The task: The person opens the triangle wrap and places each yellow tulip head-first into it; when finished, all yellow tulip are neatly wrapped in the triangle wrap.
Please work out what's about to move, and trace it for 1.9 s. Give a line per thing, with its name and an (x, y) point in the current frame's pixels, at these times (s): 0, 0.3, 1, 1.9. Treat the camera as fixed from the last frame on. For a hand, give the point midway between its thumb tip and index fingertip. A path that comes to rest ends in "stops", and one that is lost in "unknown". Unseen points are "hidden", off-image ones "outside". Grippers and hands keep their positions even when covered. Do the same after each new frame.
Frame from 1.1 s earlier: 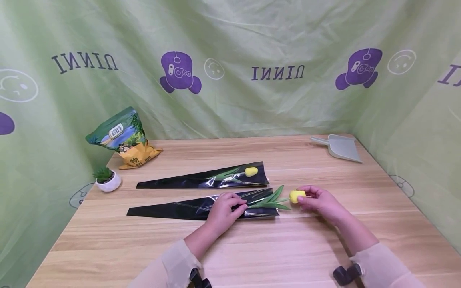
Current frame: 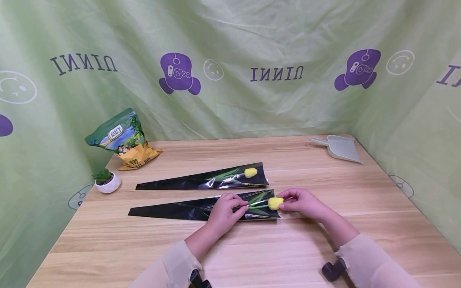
yellow tulip with green leaves: (270, 204) (264, 204) (255, 205) (255, 206)
right hand: (279, 204) (274, 204) (264, 204) (268, 202)

